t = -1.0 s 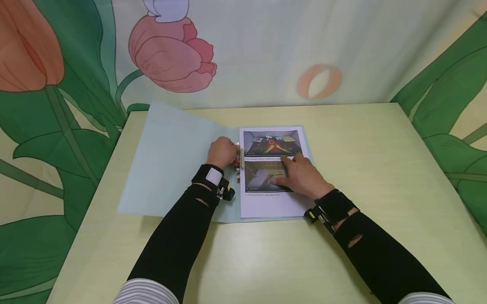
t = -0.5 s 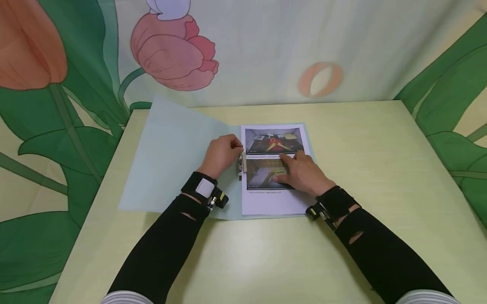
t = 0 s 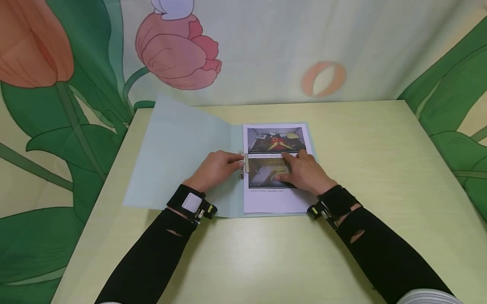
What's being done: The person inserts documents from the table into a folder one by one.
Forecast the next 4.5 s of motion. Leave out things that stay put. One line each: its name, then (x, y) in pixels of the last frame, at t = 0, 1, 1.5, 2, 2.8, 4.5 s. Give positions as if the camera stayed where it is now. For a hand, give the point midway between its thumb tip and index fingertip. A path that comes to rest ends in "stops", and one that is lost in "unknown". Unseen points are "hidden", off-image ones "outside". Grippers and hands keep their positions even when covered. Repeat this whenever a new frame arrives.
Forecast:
light blue folder with metal clip: (230, 165) (229, 168) (229, 169) (236, 166) (273, 159) (243, 164)
printed document with two photos: (277, 168) (277, 168) (277, 167) (284, 166) (318, 160) (277, 163)
left hand: (242, 161) (240, 167) (239, 168) (249, 169) (218, 156) (226, 153)
right hand: (278, 164) (278, 164) (279, 165) (287, 163) (319, 158) (304, 168)

